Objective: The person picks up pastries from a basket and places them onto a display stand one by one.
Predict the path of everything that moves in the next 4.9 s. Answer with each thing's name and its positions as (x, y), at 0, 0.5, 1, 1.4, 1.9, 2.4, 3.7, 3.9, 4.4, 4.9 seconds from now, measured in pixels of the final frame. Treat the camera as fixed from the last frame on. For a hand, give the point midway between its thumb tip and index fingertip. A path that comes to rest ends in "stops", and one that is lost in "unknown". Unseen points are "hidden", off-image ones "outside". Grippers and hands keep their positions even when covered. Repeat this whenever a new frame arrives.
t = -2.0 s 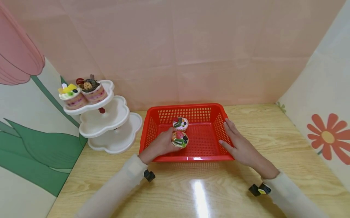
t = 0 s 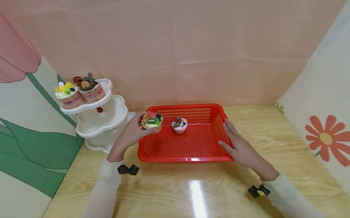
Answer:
fruit tart with white and green topping: (153, 121) (136, 120) (124, 118) (118, 116) (110, 114) stops
left hand: (160, 122) (144, 121) (132, 118) (125, 115) (117, 112) (114, 112) (115, 112) (108, 115) (100, 118) (120, 123)

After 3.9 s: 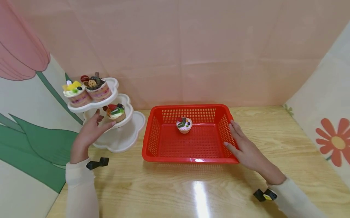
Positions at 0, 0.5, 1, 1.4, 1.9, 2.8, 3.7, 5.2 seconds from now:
left hand: (113, 114) (106, 117) (125, 123) (144, 120) (168, 113) (192, 106) (192, 119) (190, 128)

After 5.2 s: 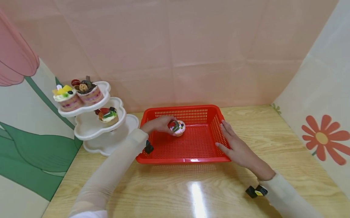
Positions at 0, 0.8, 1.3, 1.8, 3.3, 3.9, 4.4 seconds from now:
fruit tart with pink frosting: (177, 128) (179, 127) (181, 127) (181, 124) (174, 116) (167, 115) (157, 117)
left hand: (183, 129) (185, 129) (186, 128) (188, 125) (180, 118) (173, 116) (163, 118)

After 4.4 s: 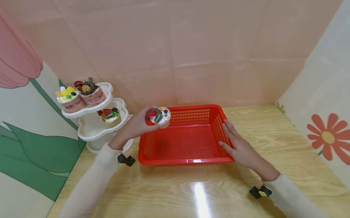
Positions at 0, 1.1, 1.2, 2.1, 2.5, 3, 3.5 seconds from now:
fruit tart with pink frosting: (160, 117) (135, 127) (131, 128) (106, 134) (94, 132) (85, 128) (85, 127)
left hand: (166, 118) (141, 129) (138, 130) (112, 134) (100, 133) (92, 129) (89, 127)

